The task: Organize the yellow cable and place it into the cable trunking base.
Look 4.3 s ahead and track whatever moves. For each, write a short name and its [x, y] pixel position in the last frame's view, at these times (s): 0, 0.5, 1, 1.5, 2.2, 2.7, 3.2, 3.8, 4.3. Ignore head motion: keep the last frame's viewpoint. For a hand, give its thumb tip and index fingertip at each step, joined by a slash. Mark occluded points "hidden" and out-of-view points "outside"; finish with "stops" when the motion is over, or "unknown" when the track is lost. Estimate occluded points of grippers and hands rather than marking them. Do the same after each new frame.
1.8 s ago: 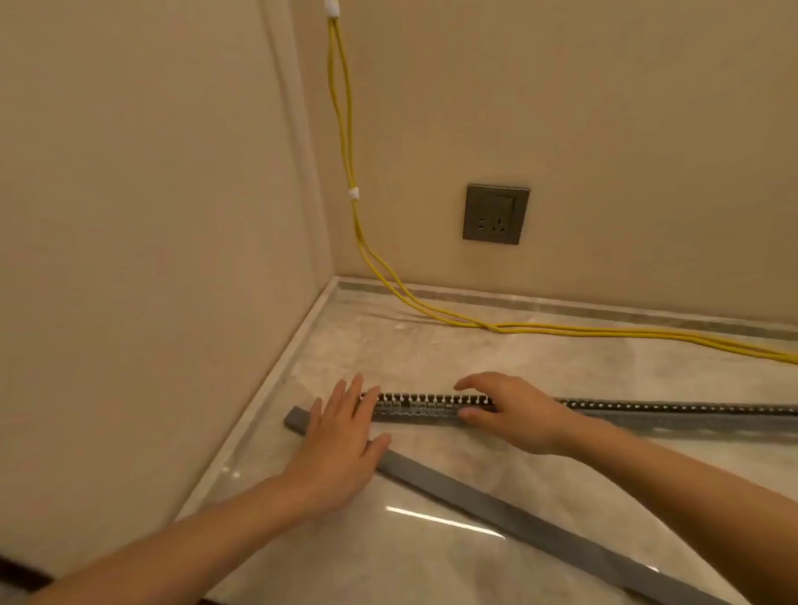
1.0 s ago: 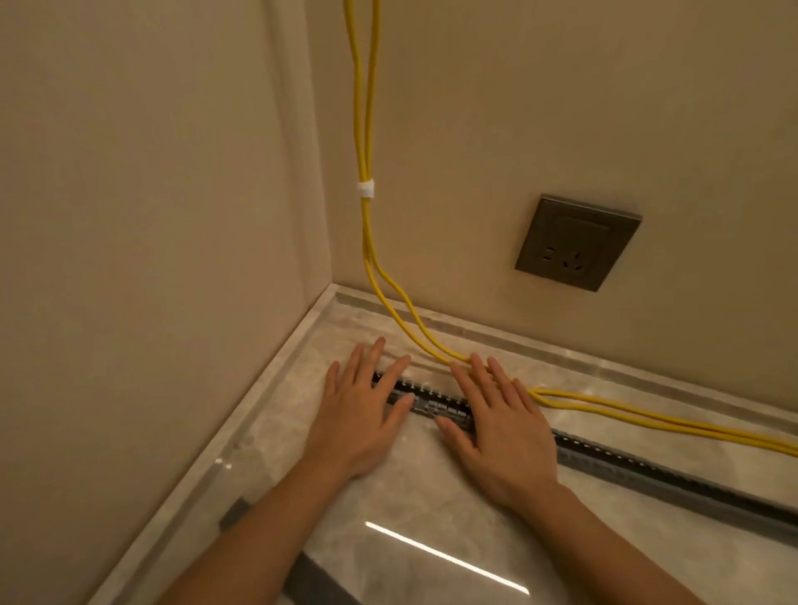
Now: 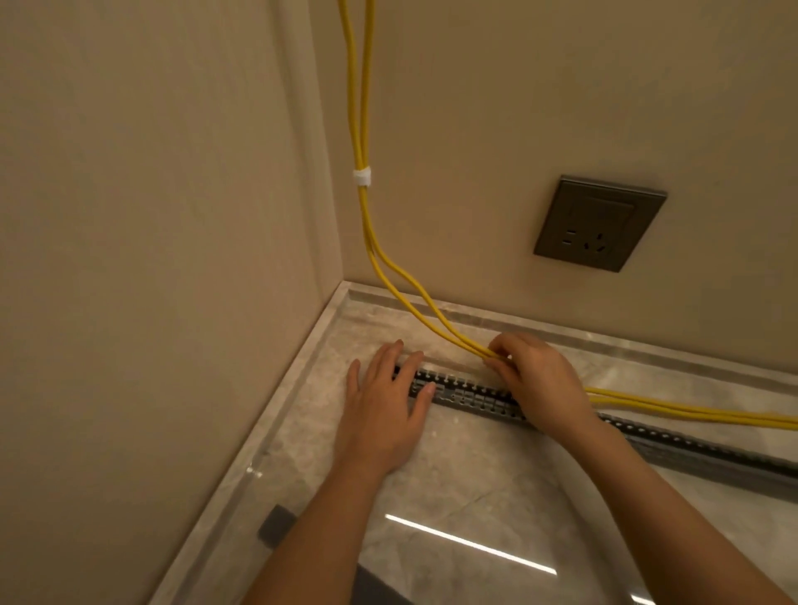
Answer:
yellow cable bundle: [486, 354] [454, 329] [445, 367] [436, 371] [435, 359] [422, 373] [466, 384] [528, 381] [546, 329]
left hand: [429, 381]/[423, 347] [431, 380]/[419, 347] [430, 378]/[366, 325] [417, 371]/[427, 341] [387, 282]/[348, 305] [353, 321]/[321, 338] [364, 329]/[323, 350] [363, 293]/[339, 329] [361, 292]/[341, 334]
right hand: [485, 358]/[490, 357] [458, 333]/[462, 334] [452, 370]/[455, 369] [428, 389]/[441, 366] [417, 391]/[451, 340] [431, 383]/[449, 371] [508, 398]/[533, 362] [630, 393]/[654, 443] [772, 324]/[767, 388]

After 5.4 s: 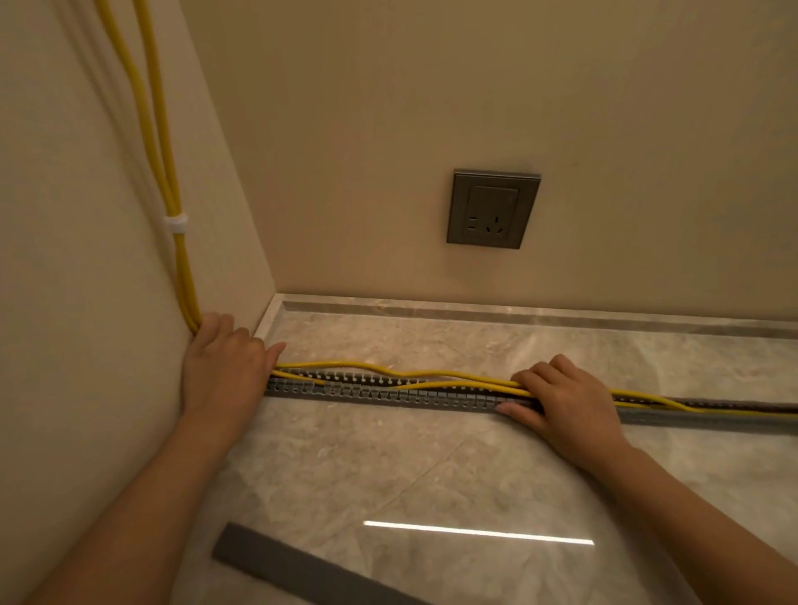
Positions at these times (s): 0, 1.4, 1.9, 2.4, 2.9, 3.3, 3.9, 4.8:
yellow cable bundle: [443, 377] [439, 388] [461, 392] [472, 396] [598, 399] [626, 401] [611, 403] [649, 404]
left hand: [268, 347]/[234, 369] [303, 387]/[300, 385] [429, 375]/[415, 378] [460, 388]/[430, 355] [510, 391]/[492, 367] [514, 386]/[491, 370] [501, 383]/[485, 372] [593, 383]/[553, 363]
right hand: [501, 395]/[518, 386] [499, 434]/[492, 382] [497, 431]/[490, 379] [491, 429]/[489, 372] [506, 419]/[502, 362] [533, 411]/[528, 364] [767, 411]/[756, 379] [781, 412]/[746, 374]

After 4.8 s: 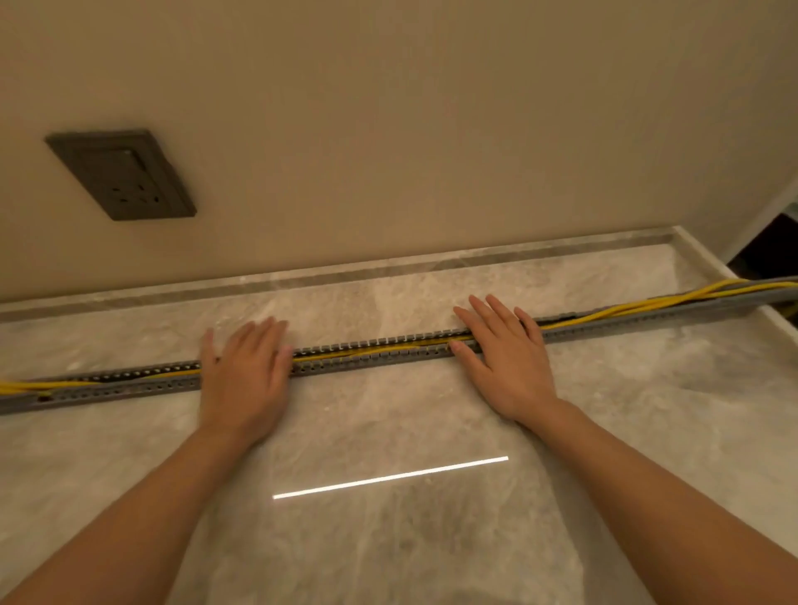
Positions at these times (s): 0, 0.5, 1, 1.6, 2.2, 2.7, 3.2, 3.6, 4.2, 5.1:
yellow cable bundle: [355, 353] [419, 341] [483, 331] [474, 332] [629, 315] [616, 313] [599, 319] [608, 317] [629, 313] [634, 311]
left hand: [287, 345]/[280, 328] [563, 300]/[527, 275] [599, 307]/[559, 290] [591, 309]/[554, 298] [734, 298]/[675, 270] [721, 304]/[681, 283] [716, 304]/[684, 282] [714, 304]/[684, 283] [714, 305]/[681, 287] [711, 305]/[679, 290]
right hand: [456, 338]/[457, 304] [560, 335]/[541, 307] [618, 318]/[607, 285] [617, 314]/[606, 289] [768, 269]/[713, 289] [778, 259]/[724, 286] [739, 346]/[730, 390] [795, 310]/[782, 339] outside [761, 308]/[727, 285]

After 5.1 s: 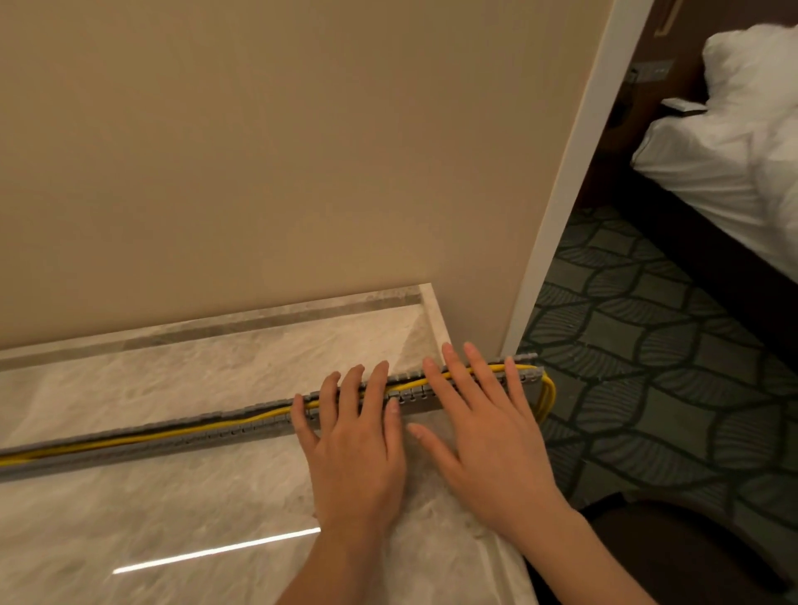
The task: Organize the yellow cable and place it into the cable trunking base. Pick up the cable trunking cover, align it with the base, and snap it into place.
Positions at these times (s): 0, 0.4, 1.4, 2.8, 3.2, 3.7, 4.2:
yellow cable bundle: [268, 415] [267, 416] outside stops
left hand: [386, 399]/[384, 372] [386, 399]/[383, 370] [345, 424]/[332, 374] [83, 585]/[87, 477] outside unknown
right hand: [416, 410]/[431, 366] [437, 399]/[481, 350] [378, 452]/[397, 378] [233, 464]/[241, 414] outside outside outside

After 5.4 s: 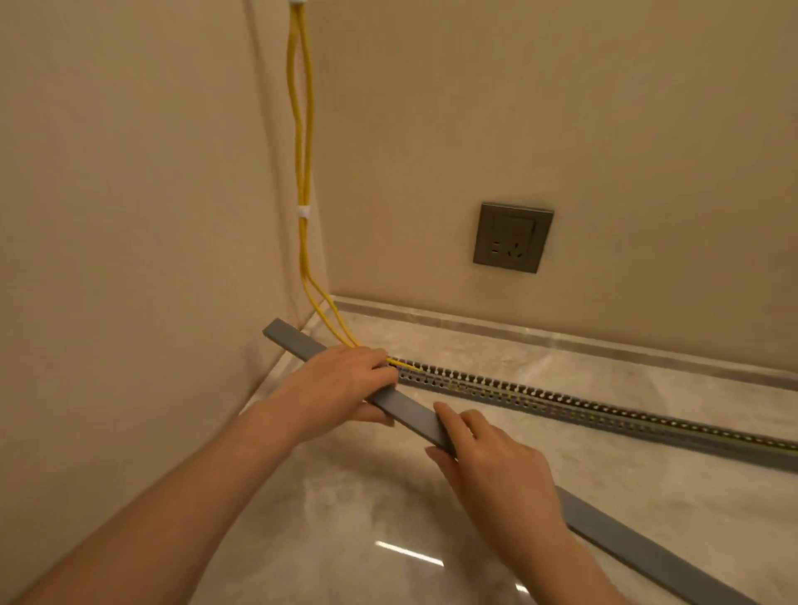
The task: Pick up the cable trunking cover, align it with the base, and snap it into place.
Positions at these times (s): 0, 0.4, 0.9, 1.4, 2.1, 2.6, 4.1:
yellow cable bundle: [349, 339] [349, 339] [349, 339] [349, 339] [303, 312] [280, 316] [277, 312]
gray slotted trunking base: [598, 417] [598, 417] [598, 417] [598, 417] [649, 441] [592, 417] [488, 376]
flat gray trunking cover: [567, 505] [625, 446] [647, 422] [597, 418] [616, 411] [469, 362] [490, 358]
left hand: [391, 432]/[378, 400] [415, 367]/[410, 346] [458, 379]/[457, 354] [417, 344]/[411, 336] [350, 327]/[356, 330] [331, 317]/[345, 312] [341, 337]/[343, 313]
right hand: [430, 449]/[441, 425] [444, 380]/[456, 356] [485, 384]/[499, 369] [440, 386]/[456, 381] [451, 388]/[465, 378] [455, 375]/[462, 382] [475, 386]/[479, 367]

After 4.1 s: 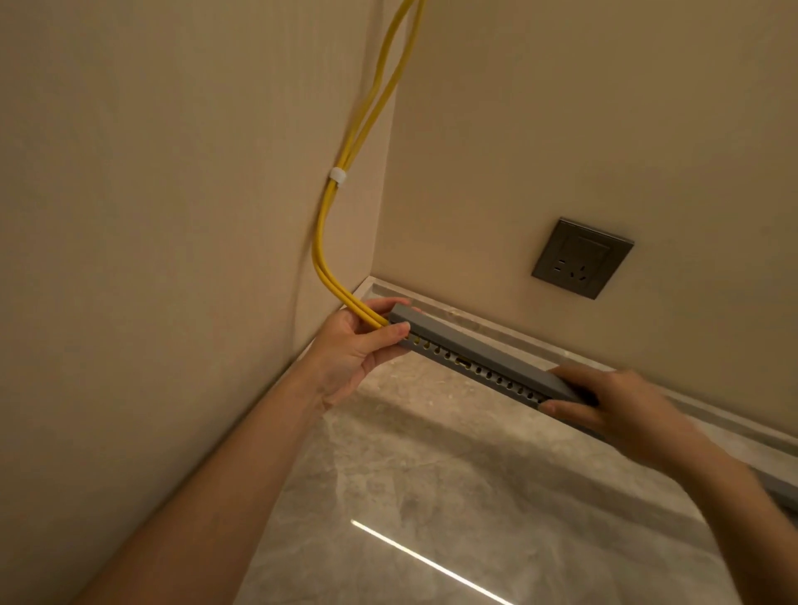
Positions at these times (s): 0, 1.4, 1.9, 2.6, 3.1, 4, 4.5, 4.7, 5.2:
yellow cable bundle: [337, 289] [336, 296] [336, 295] [337, 299] [356, 284] stops
gray slotted trunking base: [517, 390] [543, 411] [546, 411] [535, 414] [509, 412] [516, 410] [513, 399] [433, 378] [508, 405]
flat gray trunking cover: [536, 377] [532, 385] [513, 378] [513, 389] [413, 351] [438, 357] [750, 474] [724, 476] [693, 461]
left hand: [404, 329]/[410, 306] [411, 343]/[414, 321] [419, 355]/[416, 335] [425, 346]/[415, 349] [409, 338]/[404, 374] [426, 322]/[414, 347] [432, 322]/[418, 354] [421, 335]/[416, 362] [408, 286]/[405, 312]
right hand: [538, 408]/[533, 386] [423, 300]/[432, 349] [428, 318]/[429, 346] [427, 326]/[424, 358] [426, 342]/[420, 359] [436, 342]/[435, 370] [447, 346]/[446, 372] [444, 362]/[443, 383] [449, 337]/[448, 382]

